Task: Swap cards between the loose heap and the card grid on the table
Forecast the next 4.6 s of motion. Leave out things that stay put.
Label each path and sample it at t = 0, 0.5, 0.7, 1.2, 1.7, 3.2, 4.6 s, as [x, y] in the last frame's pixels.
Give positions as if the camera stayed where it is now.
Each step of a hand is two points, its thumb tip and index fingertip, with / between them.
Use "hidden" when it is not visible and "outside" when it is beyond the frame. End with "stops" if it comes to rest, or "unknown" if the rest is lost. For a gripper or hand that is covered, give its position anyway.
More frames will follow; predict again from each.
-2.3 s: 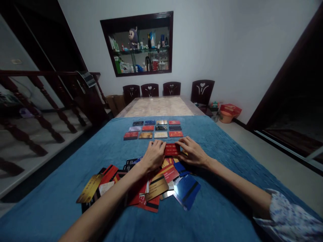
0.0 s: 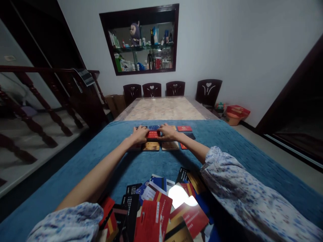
left hand: [144, 139]/[150, 134] [144, 140]/[150, 137] [145, 139]/[149, 138] [144, 141]/[151, 135] [145, 140]/[150, 132] [178, 157]/[183, 155] [199, 183]/[202, 183]
right hand: [158, 138]/[159, 135] [159, 139]/[160, 136] [159, 140]/[160, 137] [160, 140]/[159, 136] [160, 141]/[158, 132] [199, 157]/[199, 159] [219, 196]/[209, 182]

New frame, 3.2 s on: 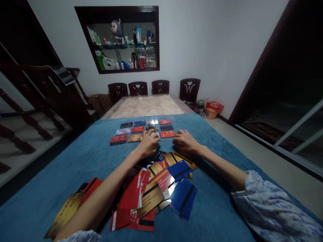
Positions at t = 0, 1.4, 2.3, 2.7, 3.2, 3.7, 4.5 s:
blue card with white lettering: [180, 170] [180, 170] [179, 163] [180, 160] [178, 154] [176, 153] [175, 150]
left hand: [157, 144]/[161, 143] [172, 161]/[175, 161] [176, 168]/[172, 167] [174, 161]/[170, 166] [168, 156]/[170, 159] [166, 153]/[172, 151] [164, 155]/[170, 147]
right hand: [174, 143]/[174, 145] [184, 166]/[179, 159] [185, 167]/[180, 160] [184, 160]/[181, 159] [184, 153]/[179, 151] [184, 153]/[179, 149] [183, 152]/[176, 144]

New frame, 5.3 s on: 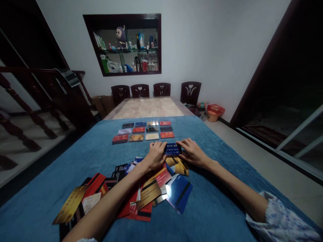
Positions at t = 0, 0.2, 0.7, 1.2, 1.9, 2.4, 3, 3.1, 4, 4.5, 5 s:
blue card with white lettering: [173, 149] [173, 149] [168, 146] [155, 139] [143, 131] [138, 126] [139, 123] stops
left hand: [165, 155]/[168, 145] [165, 155]/[168, 144] [161, 153]/[163, 144] [149, 145]/[152, 139] [140, 137]/[141, 131] [135, 132]/[137, 126] [136, 128]/[137, 124] stops
right hand: [180, 154]/[175, 143] [180, 154]/[175, 143] [174, 151]/[170, 142] [162, 145]/[158, 137] [149, 136]/[148, 131] [145, 131]/[144, 127] [144, 127]/[144, 124] [145, 127]/[144, 124] [145, 127]/[145, 125] stops

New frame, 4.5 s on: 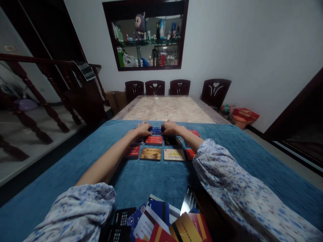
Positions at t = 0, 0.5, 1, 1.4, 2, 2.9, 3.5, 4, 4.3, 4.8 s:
gold card with black stripe: hidden hidden hidden hidden [221, 202] [221, 202] [221, 202] [221, 202] [224, 203] [221, 194]
left hand: [150, 134]/[153, 131] [151, 135]/[153, 131] [149, 135]/[152, 129] [150, 130]/[153, 127] [158, 141]/[161, 143] [202, 186]/[206, 186] [215, 207]/[226, 200] [212, 205]/[225, 198] [213, 207]/[224, 203] [206, 192]/[218, 191]
right hand: [162, 135]/[162, 131] [164, 134]/[162, 132] [164, 135]/[162, 131] [164, 131]/[161, 125] [177, 140]/[173, 141] [222, 181]/[219, 182] [240, 206]/[233, 202] [243, 218]/[230, 205] [245, 232]/[232, 207] [250, 212]/[239, 205]

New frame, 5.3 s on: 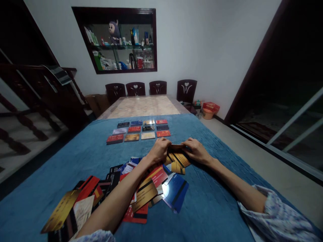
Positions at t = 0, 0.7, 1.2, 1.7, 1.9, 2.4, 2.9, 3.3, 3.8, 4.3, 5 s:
gold card with black stripe: [176, 147] [175, 145] [175, 144] [175, 143] [175, 143] [175, 143] [171, 144] [166, 143] [152, 142] [139, 138] [130, 136]
left hand: [167, 146]/[172, 147] [166, 145]/[172, 143] [166, 148]/[172, 143] [167, 148]/[171, 142] [167, 149]/[171, 142] [167, 149]/[171, 141] [164, 150]/[165, 143] [159, 149]/[160, 142] [145, 148]/[147, 142] [134, 146]/[136, 140] [127, 143]/[129, 137]
right hand: [183, 148]/[180, 147] [183, 146]/[179, 141] [183, 146]/[179, 140] [183, 147]/[179, 138] [183, 147]/[179, 138] [182, 148]/[178, 138] [178, 150]/[176, 142] [173, 149]/[172, 143] [159, 148]/[158, 142] [148, 145]/[148, 140] [139, 142]/[139, 138]

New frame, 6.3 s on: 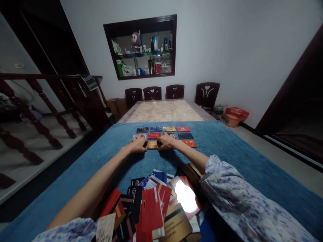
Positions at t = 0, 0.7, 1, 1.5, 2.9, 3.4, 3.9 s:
gold card with black stripe: [191, 174] [191, 174] [191, 174] [191, 174] [191, 172] [190, 170] [186, 166]
left hand: [146, 150]/[148, 145] [150, 146]/[155, 140] [155, 148]/[159, 144] [168, 155]/[173, 151] [177, 170]/[192, 168] [182, 166]/[189, 167] [174, 160]/[179, 162]
right hand: [159, 150]/[159, 147] [165, 145]/[165, 140] [173, 145]/[171, 141] [189, 151]/[187, 148] [193, 167]/[190, 164] [191, 173]/[189, 167] [193, 169]/[189, 167]

